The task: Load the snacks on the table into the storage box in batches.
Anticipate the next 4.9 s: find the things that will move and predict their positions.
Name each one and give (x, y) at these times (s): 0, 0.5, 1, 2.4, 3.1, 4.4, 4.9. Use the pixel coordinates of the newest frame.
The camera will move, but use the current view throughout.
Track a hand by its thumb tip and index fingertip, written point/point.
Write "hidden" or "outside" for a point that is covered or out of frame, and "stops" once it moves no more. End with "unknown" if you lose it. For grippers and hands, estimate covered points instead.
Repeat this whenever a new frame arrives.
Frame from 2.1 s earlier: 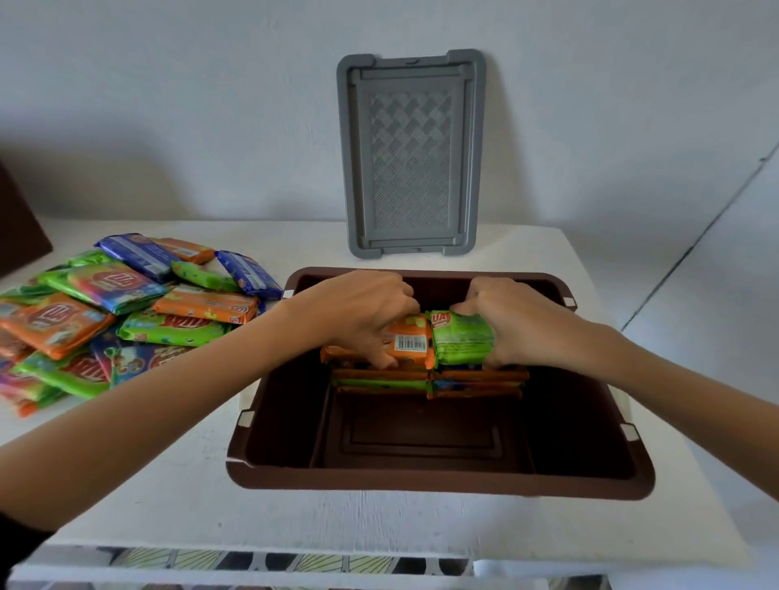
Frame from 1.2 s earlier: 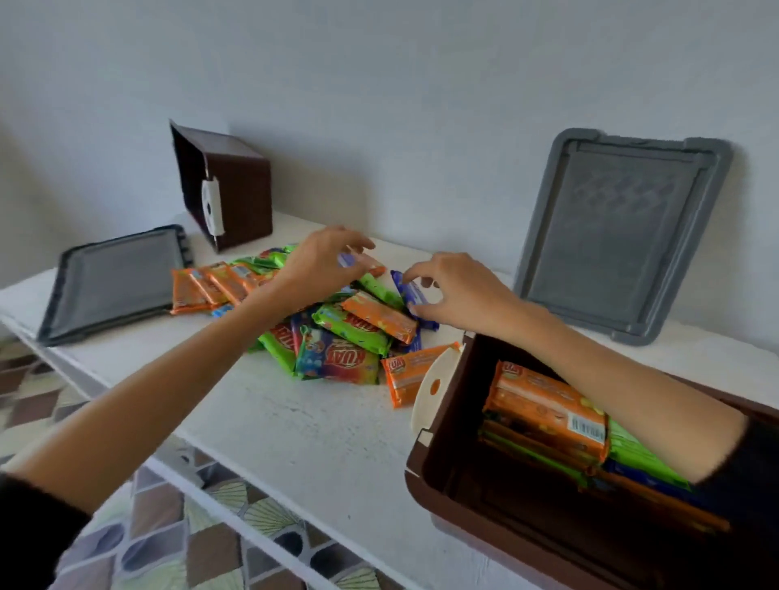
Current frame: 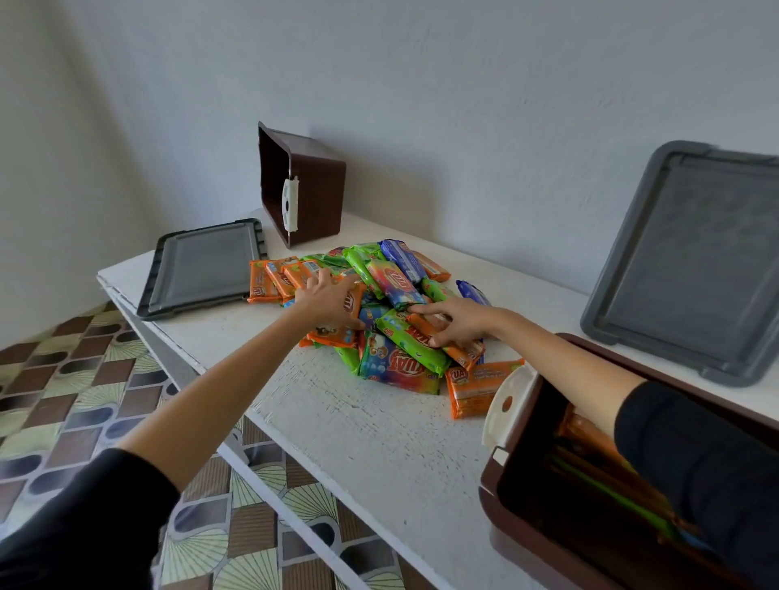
orange snack pack: (338, 299) (337, 303) (492, 261) (592, 532) (609, 530) stops
orange snack pack: (444, 337) (437, 334) (593, 279) outside outside stops
rainbow snack pack: (394, 282) (394, 282) (394, 282) (394, 282) hidden (395, 281) (564, 272)
blue snack pack: (475, 296) (475, 296) (475, 296) (475, 296) (475, 296) (488, 290) (712, 321)
left hand: (365, 325)/(358, 272) (354, 325)/(351, 281) (496, 295)/(517, 227) (615, 544)/(667, 533) (466, 273)/(456, 259) (400, 310)/(398, 260) (573, 319)/(610, 232)
right hand: (427, 343)/(409, 304) (420, 349)/(405, 307) (564, 296)/(558, 226) (716, 584)/(684, 560) (525, 302)/(516, 281) (467, 298)/(458, 264) (659, 333)/(637, 267)

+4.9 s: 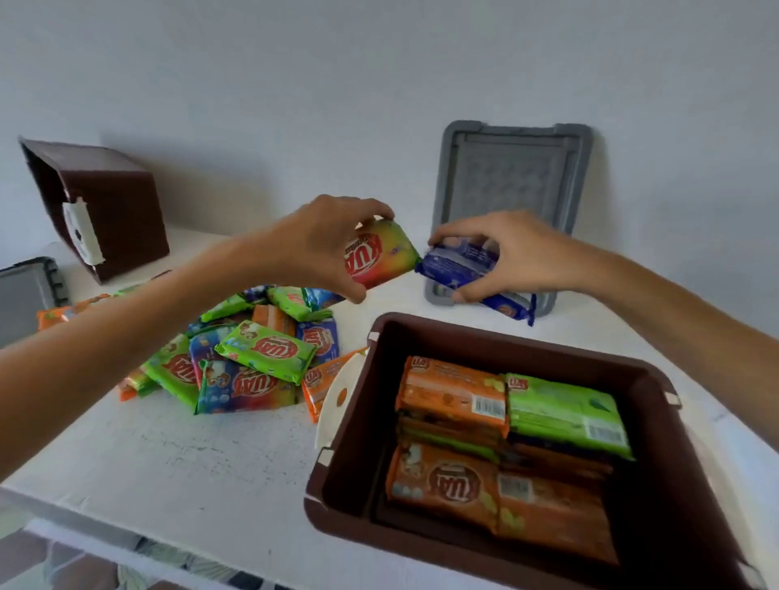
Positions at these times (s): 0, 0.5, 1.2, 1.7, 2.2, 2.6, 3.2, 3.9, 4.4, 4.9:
rainbow snack pack: (363, 259) (458, 484) (458, 489) (447, 471) (447, 471) (447, 471) (447, 471) (447, 471) hidden hidden
blue snack pack: (477, 279) (557, 510) (547, 515) (558, 509) (558, 509) (558, 509) (558, 509) (558, 509) hidden hidden
green snack pack: hidden (207, 296) (207, 296) (207, 296) (207, 296) (203, 291) (169, 315) (337, 302) (458, 480) (458, 475)
green snack pack: (265, 350) (265, 350) (265, 350) (266, 351) (267, 351) (268, 356) (276, 356) (495, 324) (558, 501) (552, 497)
left hand: (377, 302)/(395, 213) (447, 524)/(511, 441) (465, 509)/(504, 459) (423, 347)/(427, 341) (193, 302)/(170, 279) (255, 300)/(212, 268) (201, 313)/(200, 281) (358, 342)/(409, 280) (450, 539)/(502, 468) (483, 504)/(512, 446)
right hand: (447, 297)/(424, 241) (548, 534)/(490, 452) (535, 522)/(513, 454) (456, 381)/(451, 355) (248, 346)/(246, 305) (263, 379)/(232, 319) (250, 372)/(230, 323) (462, 351)/(431, 258) (554, 535)/(508, 443) (551, 547)/(515, 470)

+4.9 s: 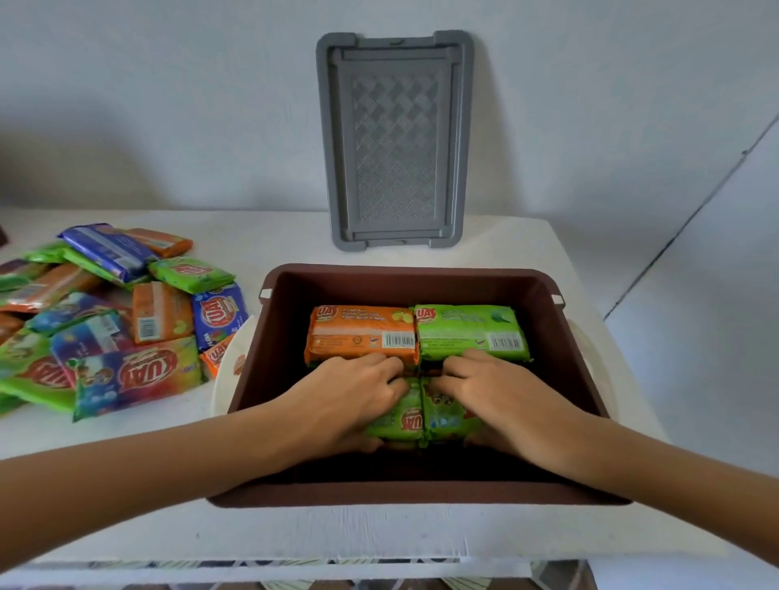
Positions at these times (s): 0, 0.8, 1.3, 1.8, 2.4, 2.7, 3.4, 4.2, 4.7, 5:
green snack pack: (469, 408) (459, 383) (459, 383) (459, 383) (459, 383) (459, 383) hidden hidden hidden hidden
green snack pack: (37, 371) (37, 371) (34, 377) (17, 421) outside outside (366, 412) (354, 409) stops
rainbow snack pack: (138, 375) (138, 375) (130, 378) (137, 385) (123, 365) (140, 279) (478, 404) (483, 391) stops
rainbow snack pack: (91, 339) (91, 339) (91, 339) (91, 339) (91, 339) (91, 339) (91, 339) (91, 339) (91, 339) (109, 372)
orange snack pack: (218, 355) (218, 355) (218, 355) (218, 355) (218, 355) (218, 355) (218, 355) (218, 355) (218, 355) (237, 361)
left hand: (401, 431)/(425, 372) (126, 279)/(134, 252) (52, 377)/(13, 327) (33, 438)/outside (5, 457)/outside (19, 386)/outside (379, 447)/(411, 367) (354, 343)/(364, 311) (118, 317)/(117, 292) (161, 359)/(120, 321)
right hand: (466, 452)/(430, 393) (204, 302)/(178, 272) (152, 411)/(62, 361) (146, 411)/(53, 380) (133, 399)/(52, 351) (123, 328)/(62, 242) (475, 443)/(409, 369) (381, 383)/(347, 341) (187, 353)/(159, 317) (245, 382)/(191, 362)

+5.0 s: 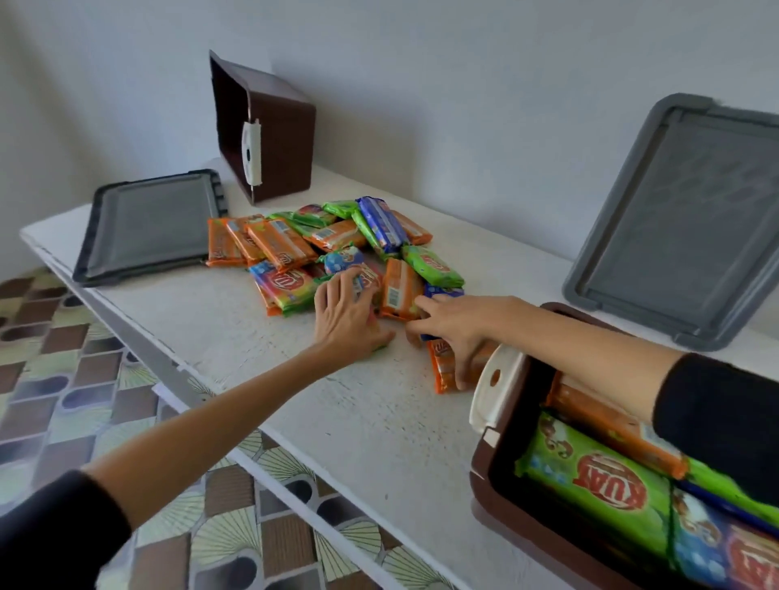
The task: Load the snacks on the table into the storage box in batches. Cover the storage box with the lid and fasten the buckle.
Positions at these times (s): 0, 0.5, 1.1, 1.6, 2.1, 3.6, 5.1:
gray box lid: (684, 221) (684, 221) (684, 221) (684, 221) (684, 221) (684, 224) (708, 438)
rainbow snack pack: (355, 319) (331, 341) (330, 307) (575, 348) (588, 470) (544, 465) hidden
orange snack pack: (456, 362) (435, 354) (429, 276) (733, 413) (722, 550) (711, 562) hidden
left hand: (395, 328)/(377, 283) (357, 349)/(350, 298) (355, 322)/(361, 269) (600, 424)/(709, 357) (634, 536)/(728, 525) (641, 266)/(661, 175) (663, 457)/(626, 336)
right hand: (457, 385)/(415, 342) (411, 378)/(391, 314) (411, 303)/(407, 240) (726, 480)/(690, 346) outside/(715, 490) (717, 303)/(772, 236) outside

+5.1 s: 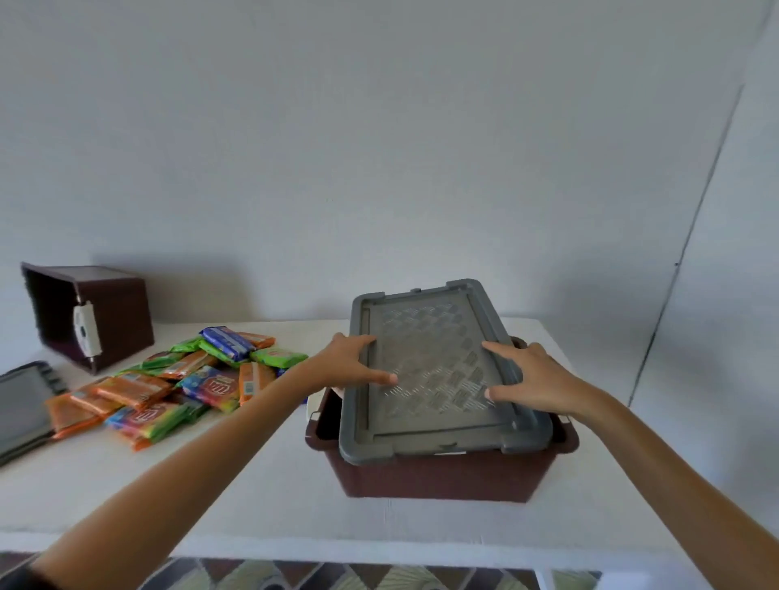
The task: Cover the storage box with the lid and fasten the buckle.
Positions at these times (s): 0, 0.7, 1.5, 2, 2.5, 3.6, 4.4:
gray box lid: (436, 369) (441, 413) (466, 387) (442, 381) (437, 385) stops
left hand: (398, 379)/(374, 335) (415, 360)/(420, 337) (392, 363)/(367, 334) (372, 359)/(349, 343) (383, 377)/(351, 355) (414, 380)/(366, 347) (427, 402)/(417, 375)
right hand: (481, 392)/(479, 338) (491, 457)/(461, 400) (516, 433)/(482, 385) (459, 455)/(440, 388) (454, 399)/(448, 382) (471, 397)/(500, 340) (438, 411)/(436, 387)

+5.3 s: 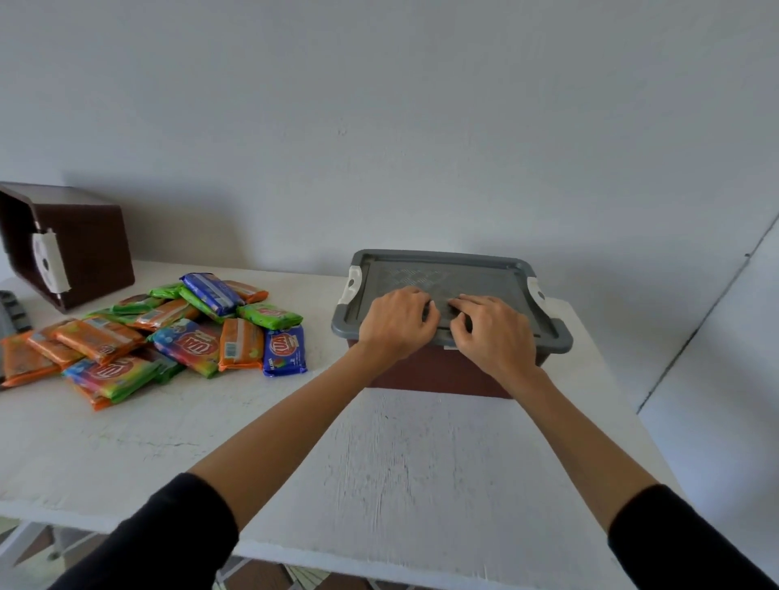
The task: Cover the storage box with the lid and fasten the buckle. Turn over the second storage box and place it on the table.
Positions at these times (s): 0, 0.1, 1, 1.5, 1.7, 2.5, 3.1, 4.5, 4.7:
brown storage box: (444, 362) (442, 346) (439, 300) (447, 301) stops
gray box lid: (447, 296) (446, 284) (442, 250) stops
brown storage box: (63, 243) (63, 243) (63, 243) (63, 243) (63, 243) (63, 243) (65, 239) (174, 322) (262, 360)
left hand: (430, 299)/(423, 308) (432, 285)/(422, 296) (426, 248)/(421, 257) (422, 303)/(412, 268) (354, 324)/(347, 292) outside (19, 220)/outside (74, 283)/outside (167, 326)/(120, 265)
right hand: (459, 315)/(456, 307) (457, 300)/(453, 294) (447, 257)/(448, 262) (447, 278)/(458, 269) (393, 310)/(419, 291) (16, 232)/(53, 200) (19, 257)/(37, 206) (182, 348)/(250, 256) (312, 339)/(385, 263)

